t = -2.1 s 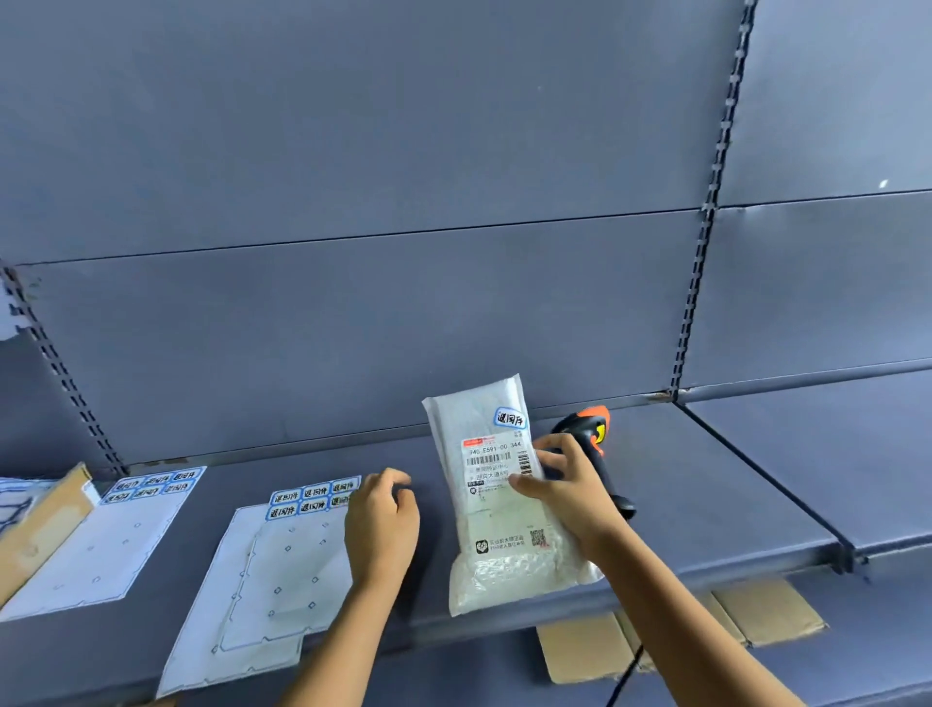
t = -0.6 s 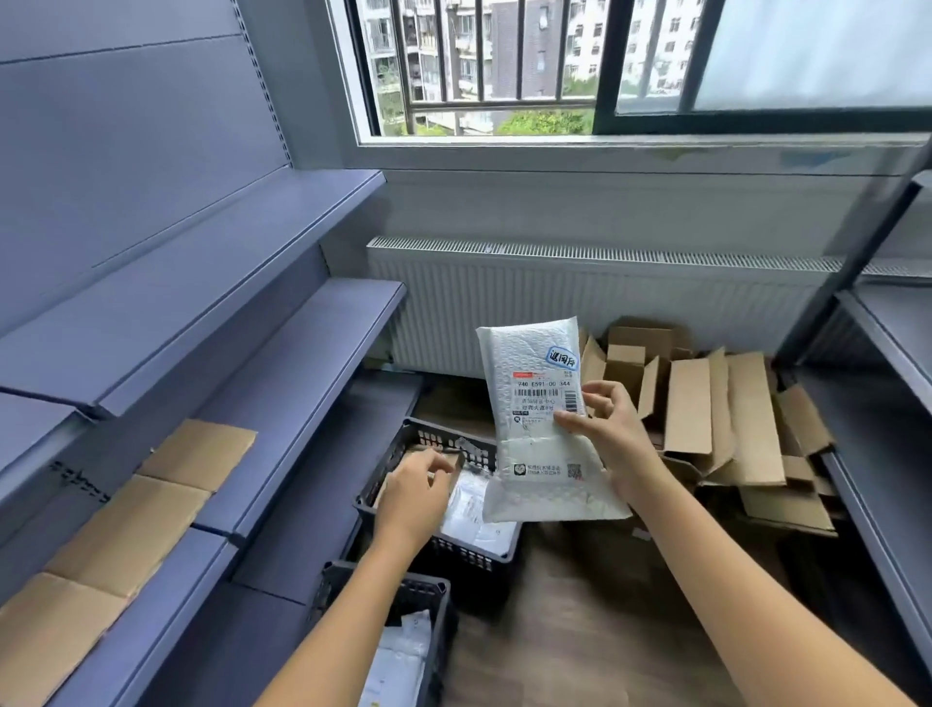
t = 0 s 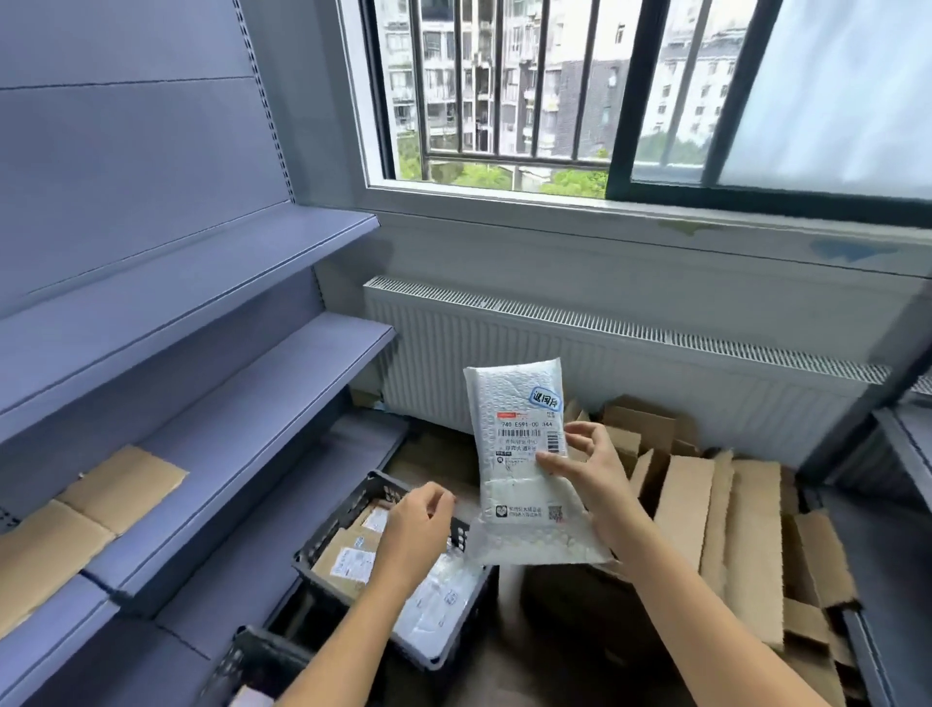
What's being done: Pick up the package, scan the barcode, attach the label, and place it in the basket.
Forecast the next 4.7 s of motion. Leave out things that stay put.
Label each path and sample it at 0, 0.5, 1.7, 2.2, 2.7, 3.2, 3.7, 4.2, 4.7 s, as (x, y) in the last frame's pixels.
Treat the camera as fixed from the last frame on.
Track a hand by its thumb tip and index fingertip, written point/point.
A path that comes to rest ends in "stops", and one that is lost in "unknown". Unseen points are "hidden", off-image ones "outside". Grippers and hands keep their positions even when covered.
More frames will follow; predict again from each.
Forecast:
narrow white bubble mailer with red-marked label: (524, 464) (482, 403) (364, 506) (416, 573) (418, 587) (410, 595) stops
left hand: (445, 491)/(450, 510) (434, 417)/(432, 443) (379, 518)/(360, 533) (433, 587)/(414, 596) (436, 606)/(419, 611) (444, 619)/(413, 598) (428, 610)/(404, 596) (404, 599)/(393, 598) (395, 576)/(387, 578)
right hand: (535, 450)/(560, 428) (491, 396)/(509, 381) (400, 449)/(398, 445) (437, 534)/(437, 531) (438, 579)/(436, 580) (432, 588)/(412, 582) (430, 590)/(407, 588) (425, 566)/(408, 560) (425, 537)/(410, 535)

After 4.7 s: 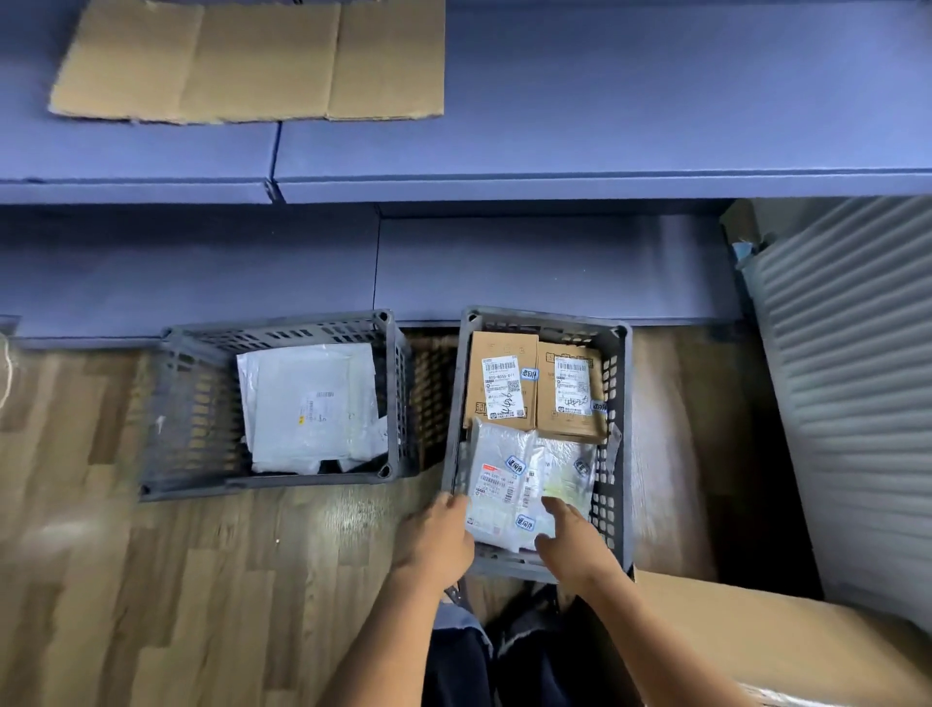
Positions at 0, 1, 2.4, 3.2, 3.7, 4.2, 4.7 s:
square white bubble mailer with yellow-marked label: (310, 405) (310, 405) (287, 408) outside outside hidden outside
left hand: (465, 518)/(465, 496) (165, 438)/(181, 432) (247, 433)/(253, 420) outside unknown
right hand: (544, 535)/(543, 491) (277, 447)/(296, 428) (306, 447)/(314, 438) outside unknown

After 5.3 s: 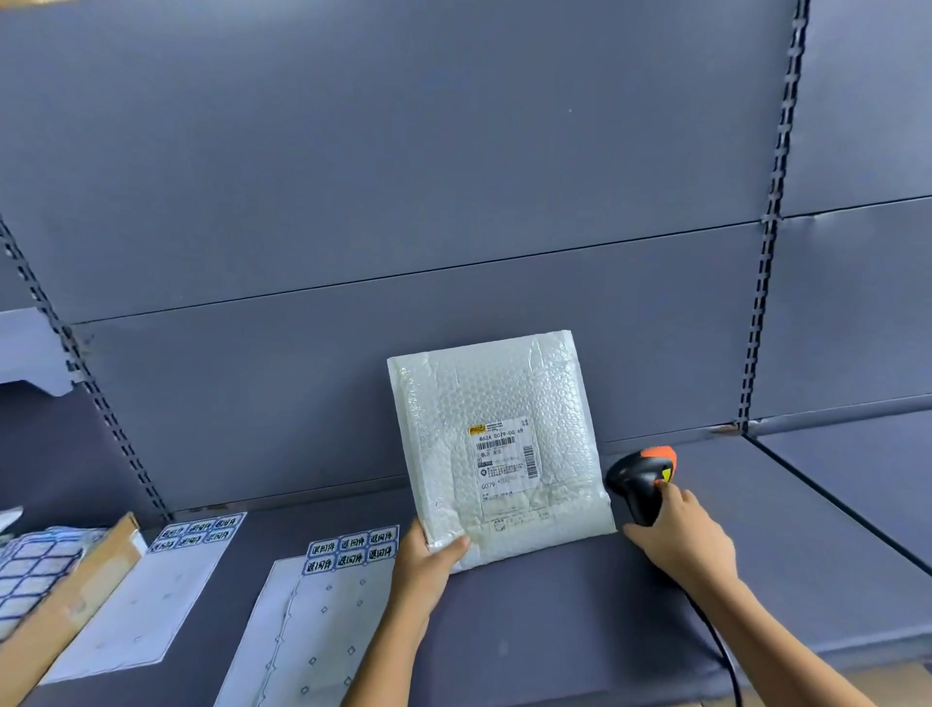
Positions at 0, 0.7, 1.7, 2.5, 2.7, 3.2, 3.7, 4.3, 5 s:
square white bubble mailer with yellow-marked label: (498, 449) (495, 447) (495, 451) (498, 448) (512, 455) (565, 567) (551, 577) (563, 561) (563, 561)
black and orange barcode scanner: (644, 488) (552, 519) (607, 515) (676, 492) (683, 507) stops
white backing sheet with blue stickers: (328, 620) (328, 620) (328, 620) (328, 620) (328, 620) (328, 620) (328, 620) (328, 620) (352, 624)
left hand: (468, 539)/(453, 512) (470, 530)/(459, 505) (471, 530)/(458, 506) (472, 528)/(457, 506) (473, 538)/(459, 507) (382, 588)/(393, 598) (368, 570)/(363, 540) (391, 575)/(375, 529) (391, 566)/(375, 520)
right hand: (625, 514)/(657, 495) (525, 531)/(544, 503) (581, 516)/(605, 498) (654, 557)/(663, 505) (582, 498)/(607, 471) (615, 553)/(636, 533) (588, 541)/(586, 492) (412, 572)/(411, 575) (397, 552)/(396, 558)

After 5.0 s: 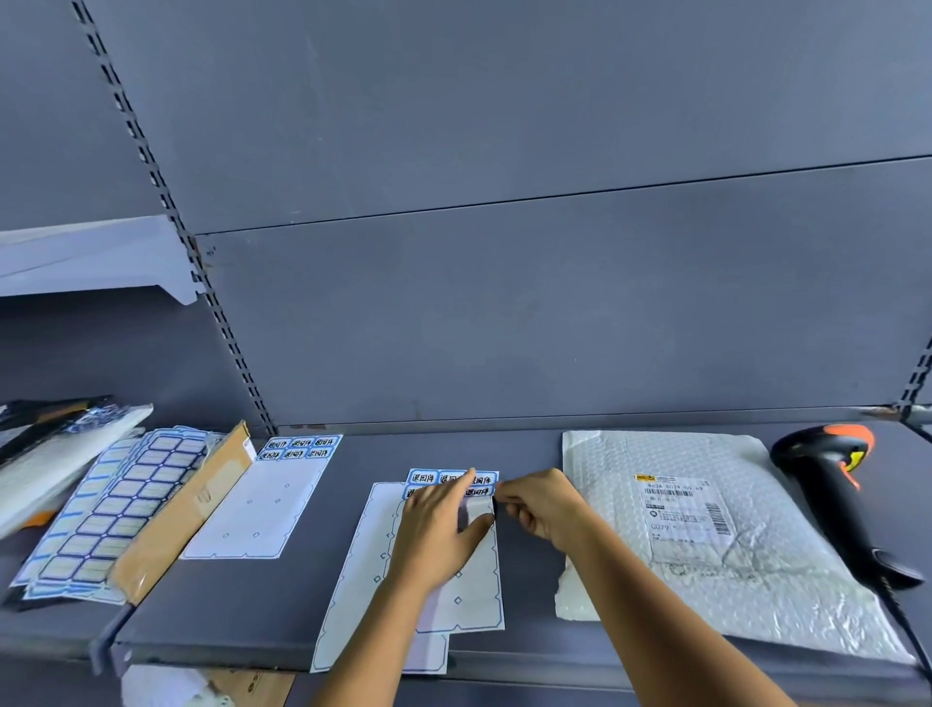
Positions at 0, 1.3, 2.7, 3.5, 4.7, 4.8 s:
small blue-bordered sticker: (479, 491) (484, 497) (478, 497) (478, 488) (649, 422) (705, 446)
white backing sheet with blue stickers: (451, 554) (457, 558) (458, 555) (459, 554) (464, 538) (464, 538)
left hand: (489, 505)/(472, 459) (477, 494)/(473, 499) (455, 491)/(455, 500) (460, 481)/(455, 486) (473, 484)/(466, 504) (475, 485)/(466, 509)
right hand: (495, 492)/(496, 498) (487, 499)/(483, 512) (486, 501)/(485, 514) (485, 482)/(491, 504) (674, 432)/(669, 445) (732, 455)/(731, 469)

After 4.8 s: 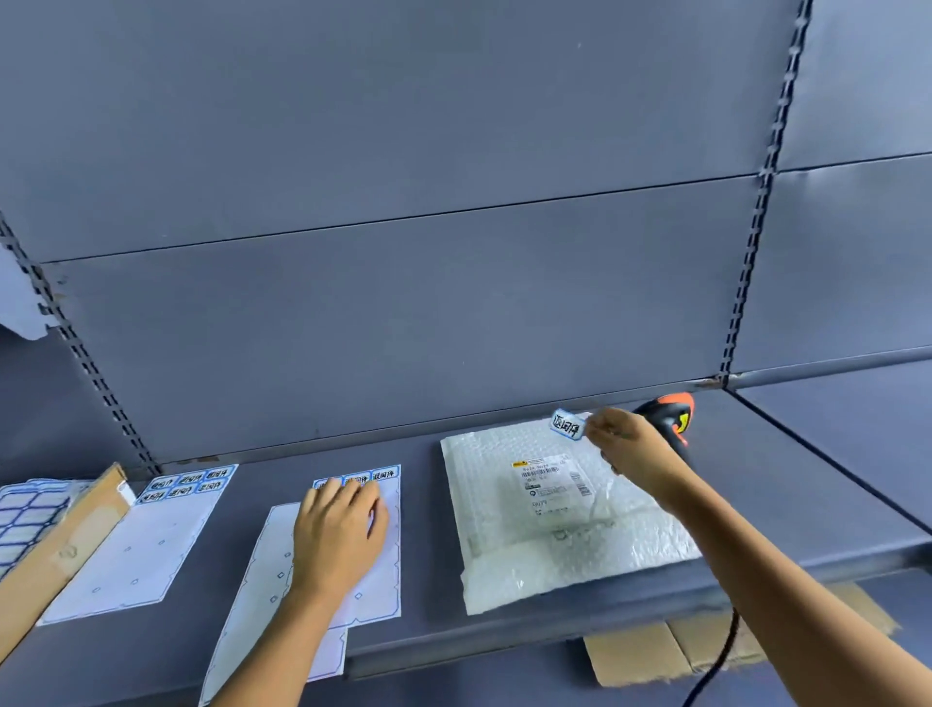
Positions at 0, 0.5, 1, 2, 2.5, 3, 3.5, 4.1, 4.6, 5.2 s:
square white bubble mailer with yellow-marked label: (553, 509) (553, 509) (553, 509) (553, 509) (553, 509) (553, 509) (560, 490) (647, 504) outside hidden
small blue-bordered sticker: (566, 424) (608, 466) (621, 462) (609, 484) (617, 485) (609, 485) (618, 466) (697, 501) outside hidden
left hand: (369, 489)/(364, 514) (390, 448)/(409, 448) (613, 533)/(588, 529) (610, 529)/(592, 530) (624, 512)/(608, 477) (599, 511)/(592, 520) (574, 505)/(584, 504) (535, 534)/(531, 505) outside unknown
right hand: (587, 429)/(585, 440) (637, 465)/(627, 472) (645, 467)/(643, 473) (620, 473)/(637, 471) (620, 473)/(624, 481) (627, 488)/(631, 501) (609, 464)/(651, 450) (692, 543)/(696, 492) outside unknown

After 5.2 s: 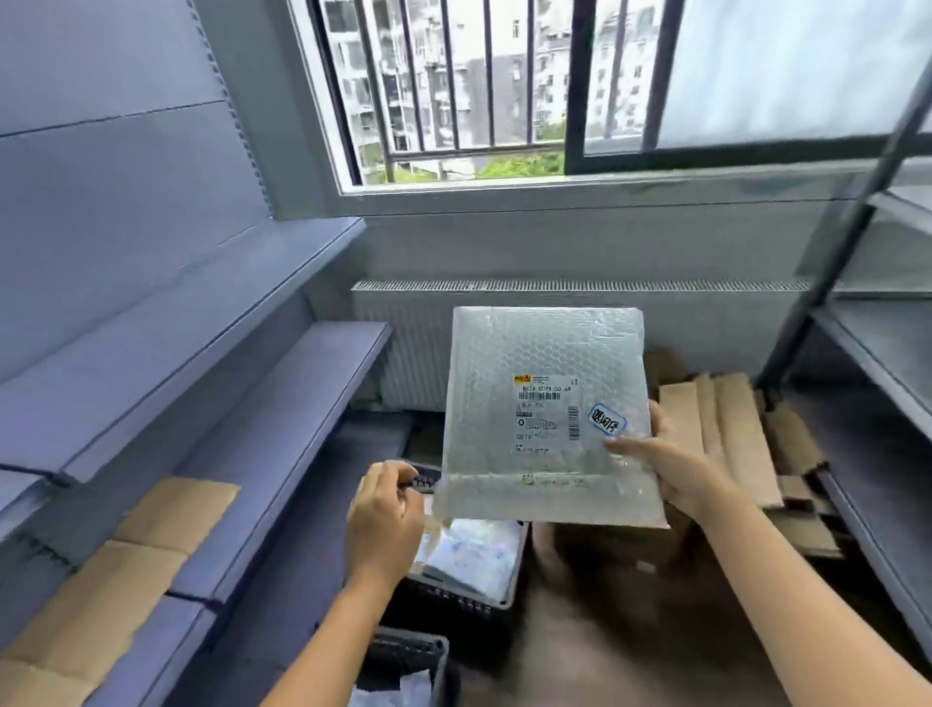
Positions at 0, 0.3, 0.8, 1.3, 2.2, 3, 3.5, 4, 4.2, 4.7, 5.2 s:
square white bubble mailer with yellow-marked label: (549, 415) (633, 423) (664, 352) (559, 342) (410, 383) (463, 519) (465, 531) (468, 533) stops
small blue-bordered sticker: (606, 420) (695, 433) (717, 346) (598, 321) (442, 327) (464, 472) (469, 488) (470, 492) (468, 490) (451, 486) hidden
left hand: (406, 492)/(412, 479) (475, 496)/(483, 491) (558, 419)/(563, 411) (483, 406)/(493, 401) (441, 426)/(415, 437) (482, 532)/(464, 560) (495, 546)/(469, 566) (479, 543)/(467, 528) (479, 532)/(468, 524) (417, 565)/(393, 564) outside
right hand: (593, 453)/(606, 408) (683, 458)/(700, 417) (714, 368)/(714, 338) (601, 343)/(591, 323) (444, 357)/(434, 352) (498, 477)/(495, 475) (512, 511)/(509, 510) (506, 516)/(503, 515) (506, 514)/(506, 514) (437, 540)/(435, 540) (393, 661)/(385, 663)

